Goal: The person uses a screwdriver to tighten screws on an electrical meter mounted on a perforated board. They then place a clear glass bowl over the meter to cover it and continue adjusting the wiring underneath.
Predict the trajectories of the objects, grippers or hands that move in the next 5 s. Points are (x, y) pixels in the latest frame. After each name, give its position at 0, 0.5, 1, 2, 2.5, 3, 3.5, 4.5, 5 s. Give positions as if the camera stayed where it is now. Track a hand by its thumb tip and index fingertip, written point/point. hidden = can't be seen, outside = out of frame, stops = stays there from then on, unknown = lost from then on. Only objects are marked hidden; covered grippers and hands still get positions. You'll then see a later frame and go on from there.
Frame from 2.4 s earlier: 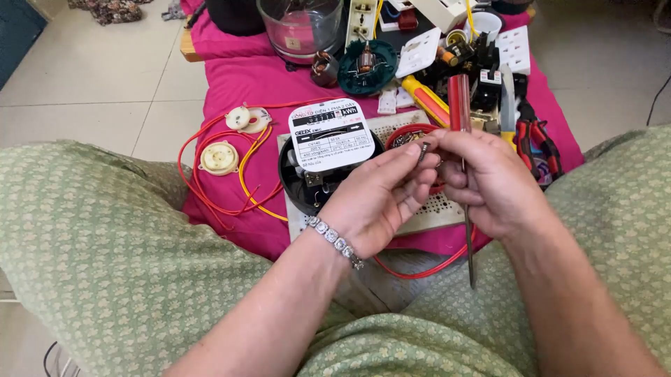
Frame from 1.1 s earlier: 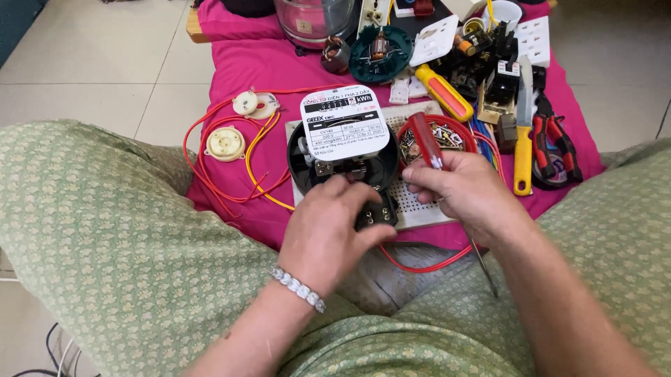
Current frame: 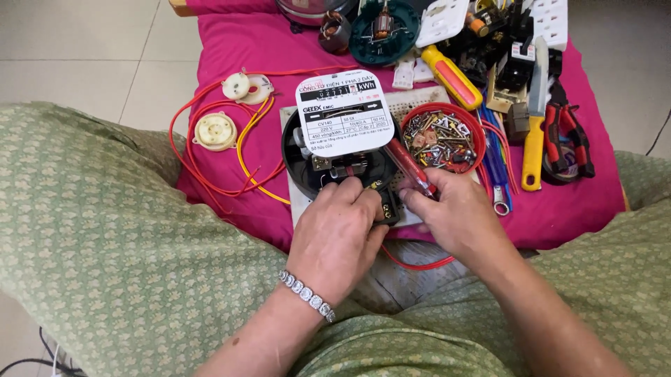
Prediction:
red-handled screwdriver: (419, 180) (416, 176) (416, 174) (415, 177) (414, 178) (413, 179) (413, 177) (417, 175) (538, 99)
right hand: (407, 200)/(403, 191) (404, 199)/(404, 188) (401, 199)/(404, 194) (403, 202)/(400, 196) (402, 204)/(402, 195) (404, 204)/(403, 196) (403, 203)/(403, 193) (406, 201)/(407, 196) (514, 83)/(500, 111)

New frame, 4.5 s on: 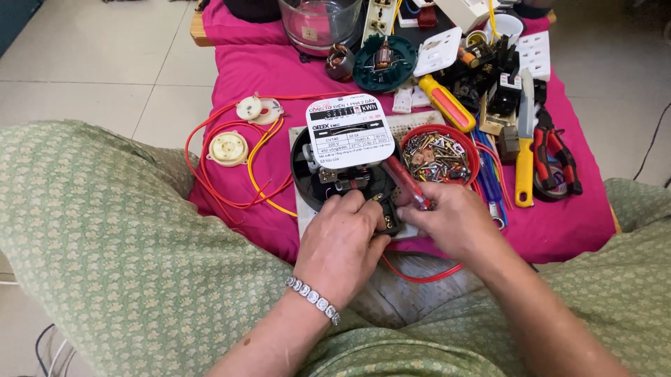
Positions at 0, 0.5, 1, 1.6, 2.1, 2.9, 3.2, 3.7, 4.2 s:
red-handled screwdriver: (414, 191) (520, 122) (506, 121) (491, 111) (488, 109) (449, 117) (457, 120) (467, 118) (467, 103)
left hand: (384, 241)/(375, 231) (385, 239)/(375, 231) (385, 239)/(375, 232) (385, 239)/(375, 234) (384, 239)/(376, 233) (390, 230)/(381, 218) (412, 209)/(398, 186) (420, 196)/(417, 192) (422, 198)/(417, 196)
right hand: (404, 215)/(405, 210) (498, 107)/(488, 133) (482, 103)/(476, 126) (465, 97)/(462, 123) (461, 96)/(456, 127) (425, 145)/(427, 145) (426, 152)/(429, 151) (513, 93)/(482, 52) (473, 14)/(446, 49)

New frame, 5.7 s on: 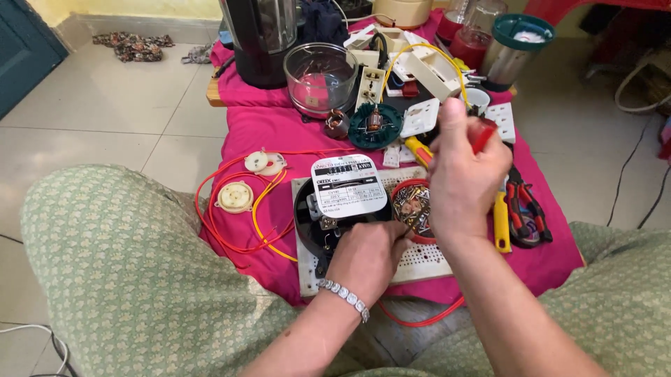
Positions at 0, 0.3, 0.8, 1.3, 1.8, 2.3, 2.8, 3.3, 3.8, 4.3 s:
red-handled screwdriver: (474, 141) (435, 182) (433, 178) (427, 186) (421, 196) hidden hidden hidden hidden hidden
red bowl of screws: (419, 209) (419, 209) (419, 209) (419, 209) (419, 209) (419, 209) (425, 211) (398, 160) (326, 144) (308, 147)
left hand: (408, 245)/(408, 235) (404, 243)/(406, 242) (400, 242)/(400, 241) (401, 245)/(398, 246) (398, 245)/(399, 242) (402, 245)/(404, 223) (401, 239)/(410, 228) stops
right hand: (455, 103)/(437, 147) (461, 87)/(441, 123) (467, 84)/(450, 128) (440, 98)/(421, 133) (455, 85)/(438, 126) (503, 95)/(509, 112) (457, 206)/(454, 205) (436, 163)/(441, 177) (358, 142)/(367, 148) (362, 130)/(364, 134)

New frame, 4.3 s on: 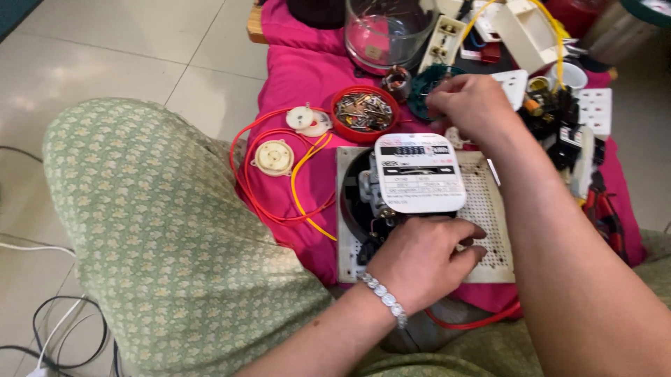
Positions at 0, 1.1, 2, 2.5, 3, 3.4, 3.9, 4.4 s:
black electric meter with white faceplate: (407, 191) (402, 188) (420, 192) (431, 174) (435, 178) (435, 173) (427, 162) (414, 153)
white perforated board: (468, 215) (447, 231) (459, 230) (474, 123) (481, 127) (485, 124) (491, 137) (483, 146)
left hand: (477, 252)/(478, 240) (347, 209)/(336, 192) (368, 218)/(341, 167) (374, 129)/(358, 117) (392, 132)/(370, 107) (397, 117)/(369, 110) (379, 120)/(359, 114) (373, 111)/(361, 119)
right hand: (432, 102)/(431, 108) (445, 187)/(448, 199) (467, 190)/(455, 179) (489, 161)/(475, 138) (484, 162)/(477, 137) (478, 156)/(478, 133) outside/(643, 156) (635, 308)/(622, 293)

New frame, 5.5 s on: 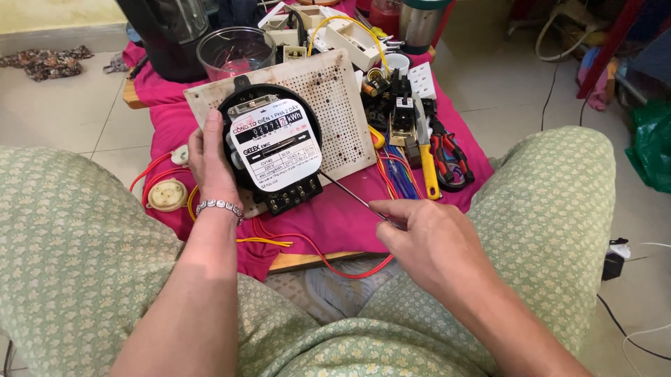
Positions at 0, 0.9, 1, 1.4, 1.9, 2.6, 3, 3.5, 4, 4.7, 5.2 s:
red-handled screwdriver: (377, 213) (375, 205) (368, 200) (379, 215) (377, 210) (382, 221) (379, 212) (375, 203) (373, 195) (391, 207) (393, 198)
right hand: (385, 234)/(369, 216) (382, 219)/(371, 198) (381, 220)/(366, 207) (382, 205)/(371, 204) (379, 200)/(369, 208) (383, 206)/(378, 218) (378, 199)/(375, 217) (383, 199)/(378, 207) (382, 201)/(379, 209) (391, 197)/(389, 207) (396, 189)/(393, 199)

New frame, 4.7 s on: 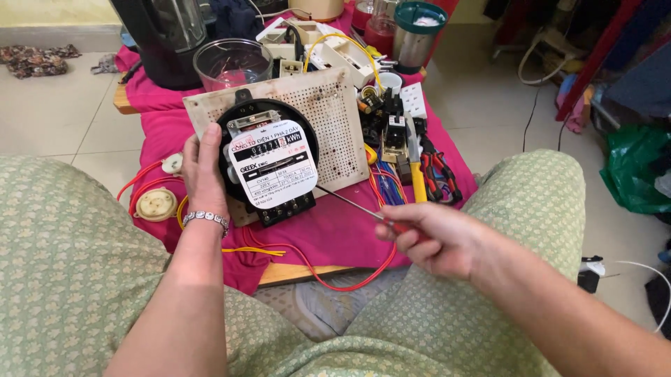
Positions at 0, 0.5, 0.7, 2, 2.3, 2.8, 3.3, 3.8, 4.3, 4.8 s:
red-handled screwdriver: (386, 223) (388, 214) (376, 210) (386, 226) (372, 211) (364, 210) (365, 219) (373, 259) (323, 254) (311, 248)
black electric meter with white faceplate: (269, 161) (270, 160) (269, 160) (269, 160) (269, 158) (268, 158) (271, 162) (268, 153) (280, 155) (281, 153)
right hand: (386, 213)/(383, 223) (391, 206)/(388, 215) (382, 226)/(379, 218) (389, 215)/(381, 223) (383, 221)/(375, 217) (378, 231)/(364, 216) (369, 229)/(359, 216) (367, 276)/(356, 248) (322, 267)/(317, 239) (306, 258)/(314, 241)

